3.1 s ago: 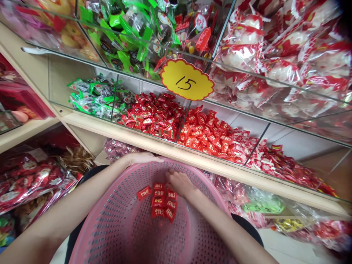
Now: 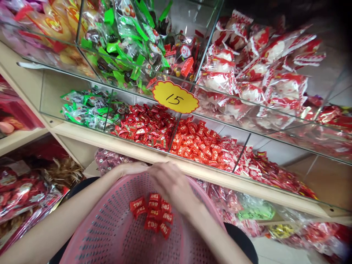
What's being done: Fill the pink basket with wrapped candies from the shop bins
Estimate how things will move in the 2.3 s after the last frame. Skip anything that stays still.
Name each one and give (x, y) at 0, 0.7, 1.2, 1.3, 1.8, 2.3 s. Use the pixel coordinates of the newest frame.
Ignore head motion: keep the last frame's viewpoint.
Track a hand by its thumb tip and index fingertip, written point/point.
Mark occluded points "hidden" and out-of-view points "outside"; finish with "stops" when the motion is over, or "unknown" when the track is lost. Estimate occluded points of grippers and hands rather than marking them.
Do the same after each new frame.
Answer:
red wrapped candy: (140, 211) (140, 211) (142, 216) (139, 220) (133, 228) hidden
left hand: (156, 171)/(158, 170) (158, 171)/(162, 173) (158, 171)/(159, 176) stops
right hand: (155, 178)/(149, 174) (206, 152)/(205, 153) (140, 210)/(138, 214) (138, 216)/(137, 221) (130, 226)/(131, 217) (129, 229)/(129, 219)

